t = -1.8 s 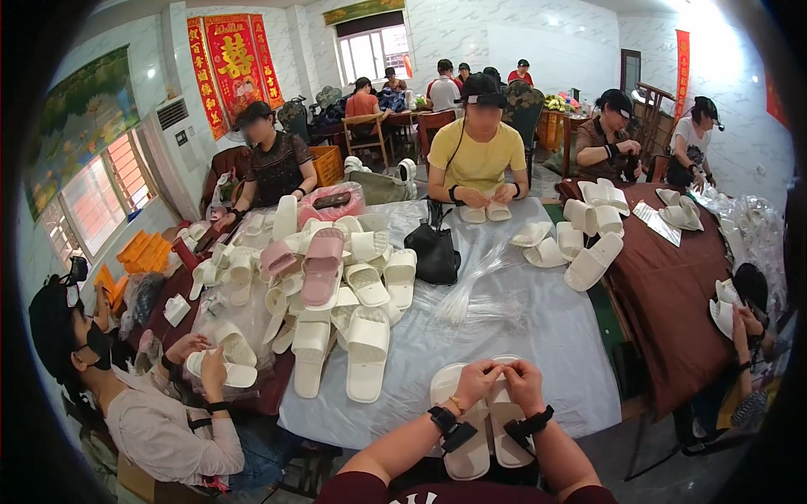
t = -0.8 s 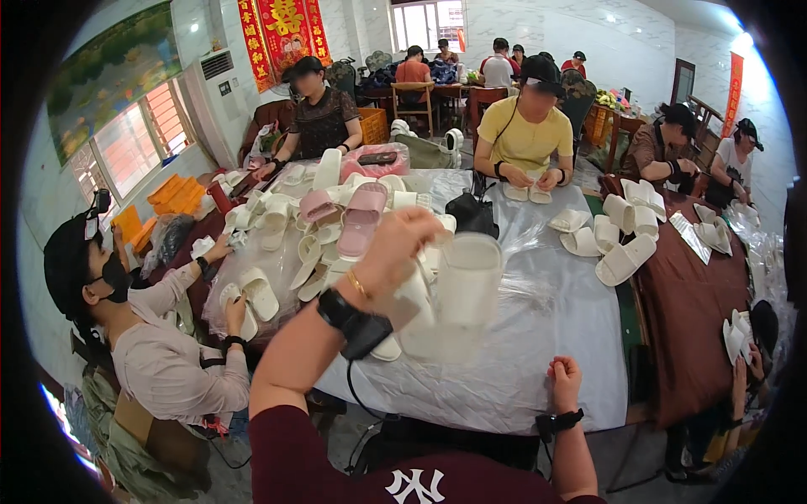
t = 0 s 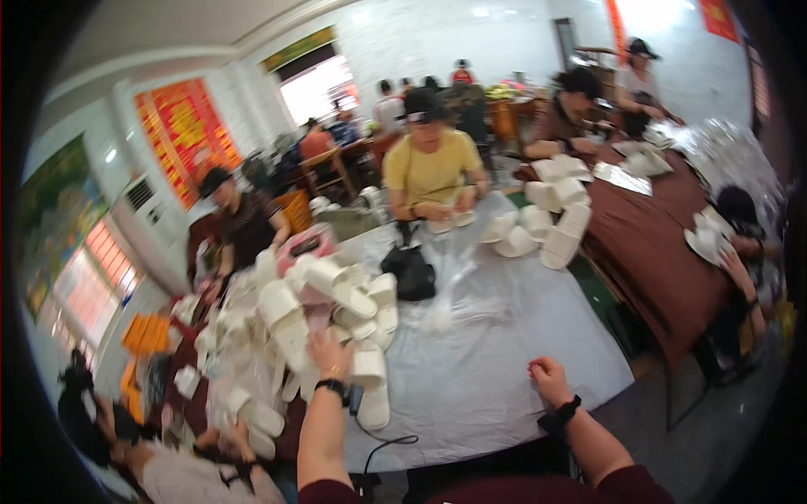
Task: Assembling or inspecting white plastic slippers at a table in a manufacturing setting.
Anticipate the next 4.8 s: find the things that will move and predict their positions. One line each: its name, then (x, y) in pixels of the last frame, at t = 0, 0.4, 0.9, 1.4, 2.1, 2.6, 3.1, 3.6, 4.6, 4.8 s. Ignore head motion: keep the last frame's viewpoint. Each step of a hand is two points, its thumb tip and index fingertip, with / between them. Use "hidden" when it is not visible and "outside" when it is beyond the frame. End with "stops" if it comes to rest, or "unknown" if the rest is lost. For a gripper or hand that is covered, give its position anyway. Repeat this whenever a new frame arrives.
white plastic slipper: (706, 247) (706, 247) (706, 247) (706, 247) (706, 247) (596, 327) (583, 327) (582, 323) (505, 390) (505, 390)
white plastic slipper: (715, 227) (715, 227) (715, 227) (715, 227) (715, 227) (621, 288) (611, 296) (604, 298) (543, 356) (541, 357)
left hand: (354, 346)/(333, 330) (362, 352)/(350, 335) (454, 393)/(451, 376) outside outside outside outside outside/(456, 488) (447, 488)/(485, 467) (474, 423)/(472, 395)
right hand: (535, 367)/(529, 366) (527, 368)/(523, 365) (525, 368)/(520, 366) (531, 367)/(525, 367) (555, 353)/(550, 352) (628, 292)/(628, 285) (598, 313)/(599, 307) (596, 307)/(597, 307) (552, 359)/(555, 341) (555, 355)/(560, 341)

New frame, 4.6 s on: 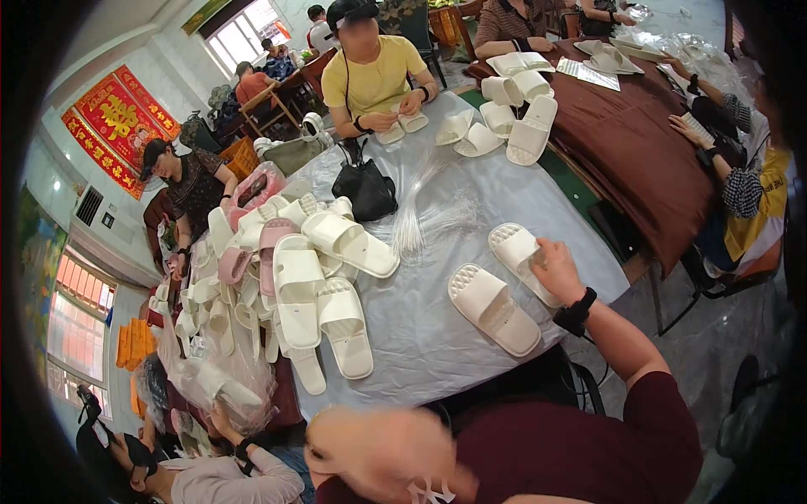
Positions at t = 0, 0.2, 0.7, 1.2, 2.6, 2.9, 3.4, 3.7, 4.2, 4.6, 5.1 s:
white plastic slipper: (493, 309) (493, 309) (465, 334) (455, 340) stops
white plastic slipper: (526, 263) (524, 264) (506, 312) (501, 320) stops
thin clear plastic tie: hidden hidden hidden hidden hidden (469, 231) (474, 329) (491, 360) (498, 405) (501, 398) (483, 354)
left hand: (450, 451)/(490, 419) (464, 351)/(455, 318) (448, 338)/(440, 310) (432, 289)/(433, 283) (453, 304)/(450, 305) (430, 349)/(428, 354) (464, 344)/(460, 343) (470, 375)/(470, 371) (474, 414)/(474, 411) (478, 414)/(480, 410) (469, 372)/(466, 372)
right hand: (535, 265)/(536, 244) (538, 260)/(541, 244) (530, 304)/(531, 303) (526, 314)/(525, 311) (475, 267)/(455, 257) (482, 250)/(473, 243) (493, 330)/(485, 323) (511, 359)/(511, 355) (519, 395)/(522, 389) (521, 387)/(524, 380) (506, 352)/(499, 341)

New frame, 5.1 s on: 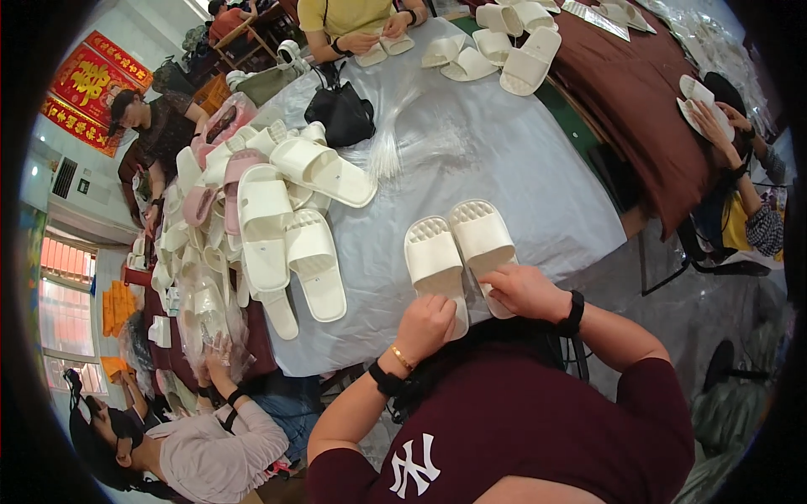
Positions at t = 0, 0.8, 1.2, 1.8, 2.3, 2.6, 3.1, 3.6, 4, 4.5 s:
thin clear plastic tie: (469, 296) (452, 212) (453, 213) (450, 210) (450, 213) (450, 213) (449, 213) (450, 214) stops
left hand: (452, 315)/(449, 315) (407, 220)/(401, 223) (419, 214)/(415, 218) (438, 216)/(440, 214) stops
right hand: (493, 296)/(487, 283) (502, 213)/(499, 200) (488, 210)/(489, 203) (462, 207)/(458, 198) (459, 209)/(456, 204) (458, 212)/(456, 207) (458, 213)/(453, 209) (457, 214)/(457, 211) (456, 221)/(454, 217) (458, 222)/(456, 219)

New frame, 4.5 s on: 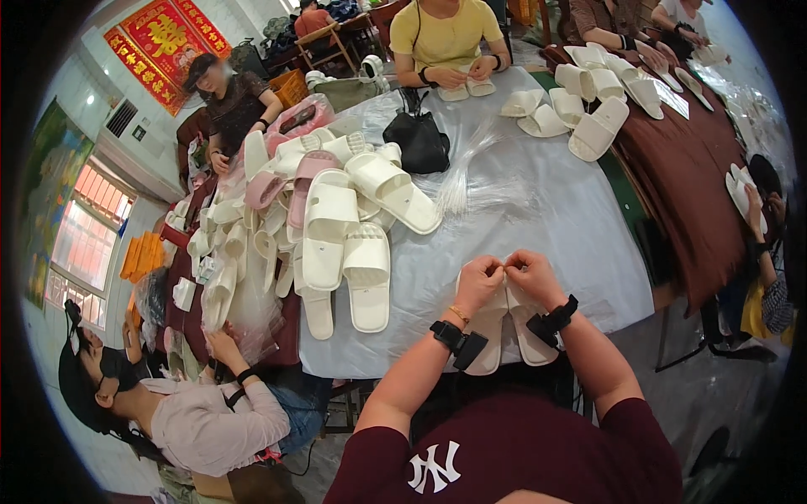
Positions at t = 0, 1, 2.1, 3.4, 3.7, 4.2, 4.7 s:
white plastic slipper: (482, 324) (482, 324) (481, 320) (236, 176) (246, 162) hidden hidden
white plastic slipper: (531, 318) (531, 318) (533, 308) (295, 161) (300, 148) stops
left hand: (500, 267)/(499, 267) (510, 267)/(507, 262) (500, 284)/(493, 278) (264, 176)/(257, 171) (374, 209)/(371, 207) (440, 286)/(438, 277) (437, 287)/(436, 279)
right hand: (509, 268)/(508, 265) (512, 261)/(513, 261) (547, 246)/(550, 238) (550, 271)/(545, 270) (550, 276)/(545, 274) (535, 280)/(529, 277) (533, 281)/(527, 277)

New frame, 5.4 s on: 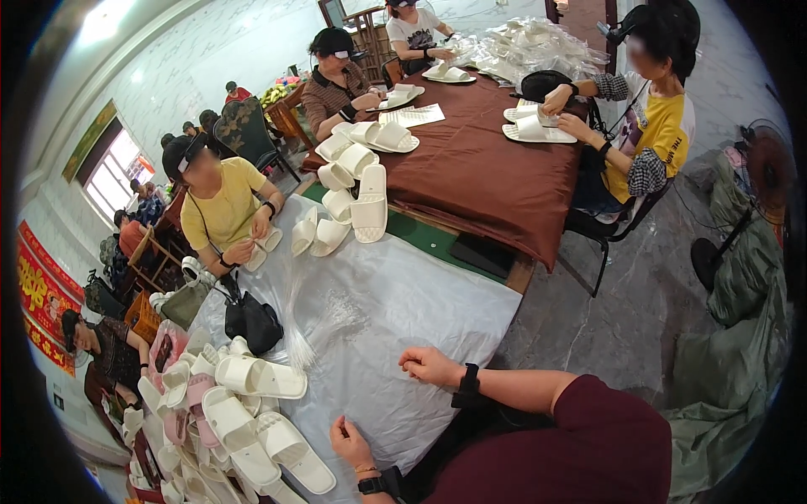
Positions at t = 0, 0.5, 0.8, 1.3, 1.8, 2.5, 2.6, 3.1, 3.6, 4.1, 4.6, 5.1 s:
right hand: (407, 366)/(401, 365) (406, 365)/(401, 365) (406, 365)/(402, 365) (406, 365)/(401, 366) (406, 364)/(402, 366) (407, 365)/(401, 365) (407, 365)/(402, 365) (406, 366)/(401, 365) (426, 326)/(423, 323) (508, 176)/(503, 164) (487, 215)/(486, 209) (511, 208)/(510, 203)

